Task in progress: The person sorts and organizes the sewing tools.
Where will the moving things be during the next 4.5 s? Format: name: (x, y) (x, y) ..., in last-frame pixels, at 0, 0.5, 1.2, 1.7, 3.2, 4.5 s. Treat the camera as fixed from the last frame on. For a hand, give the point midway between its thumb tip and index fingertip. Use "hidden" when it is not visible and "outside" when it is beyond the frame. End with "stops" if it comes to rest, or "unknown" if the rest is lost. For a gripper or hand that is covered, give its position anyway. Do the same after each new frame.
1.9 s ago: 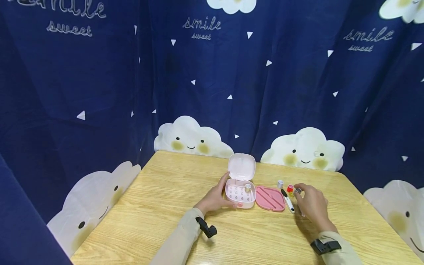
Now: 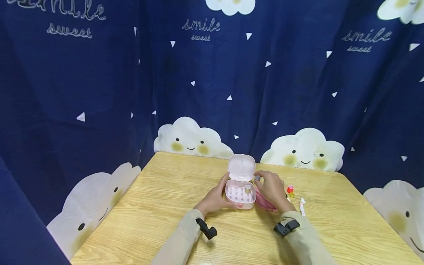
gray-green thread spool: (258, 177) (248, 178) (242, 183) (243, 185) stops
right hand: (256, 177) (246, 178) (241, 183) (242, 186) (242, 187) (248, 182)

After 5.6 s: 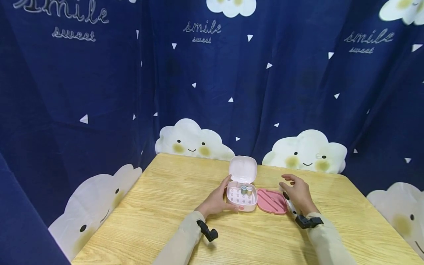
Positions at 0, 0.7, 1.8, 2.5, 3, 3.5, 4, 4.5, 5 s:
red thread spool: (292, 192) (292, 192) (294, 192) (297, 189) (289, 183) (279, 179) (266, 177) (254, 177) (244, 181)
right hand: (283, 179) (295, 184) (295, 189) (298, 187) (290, 180) (281, 176) (268, 175) (256, 176) (246, 180)

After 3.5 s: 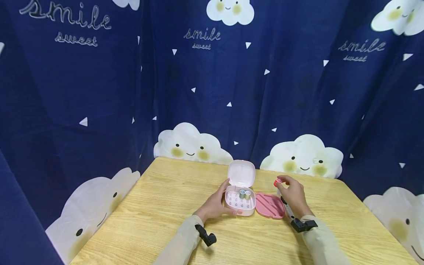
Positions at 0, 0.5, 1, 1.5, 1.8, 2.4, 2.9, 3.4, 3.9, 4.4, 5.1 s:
red thread spool: (277, 183) (264, 181) (252, 180) (242, 184) (239, 186) (236, 191) stops
right hand: (278, 180) (266, 178) (255, 179) (244, 183) (241, 186) (238, 190) stops

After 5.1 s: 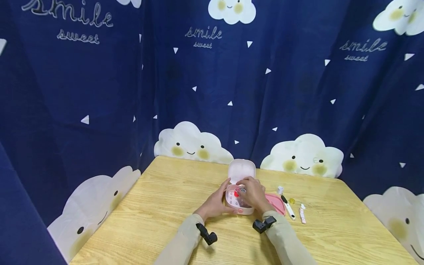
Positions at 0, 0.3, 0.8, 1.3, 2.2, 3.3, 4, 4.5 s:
right hand: (239, 189) (241, 186) (247, 183) (260, 178) (280, 183) stops

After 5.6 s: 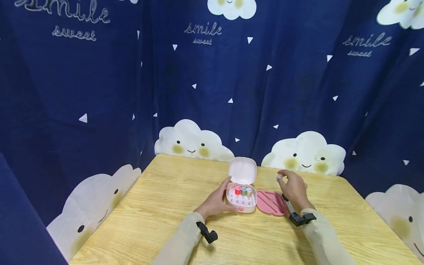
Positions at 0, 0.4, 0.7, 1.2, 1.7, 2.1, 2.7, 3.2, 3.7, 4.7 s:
pale lavender thread spool: (280, 177) (273, 175) (265, 176) (252, 176) (238, 179) (235, 183) (233, 187) (233, 187) (233, 187) hidden
right hand: (279, 175) (274, 174) (267, 174) (252, 176) (238, 180) (235, 183) (233, 186) stops

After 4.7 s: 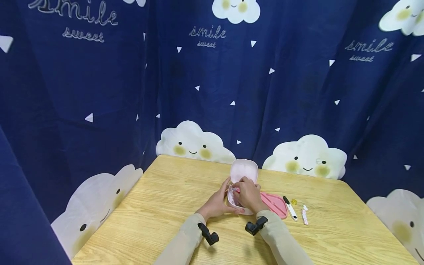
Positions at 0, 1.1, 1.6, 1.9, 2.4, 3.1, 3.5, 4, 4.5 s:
pink insert tray: (274, 205) (274, 205) (274, 205) (274, 205) (274, 205) (271, 203) (272, 201) (271, 199) (267, 197)
right hand: (234, 190) (241, 185) (260, 186) (269, 191) (270, 202) (272, 202) (275, 198) (274, 195) (270, 193)

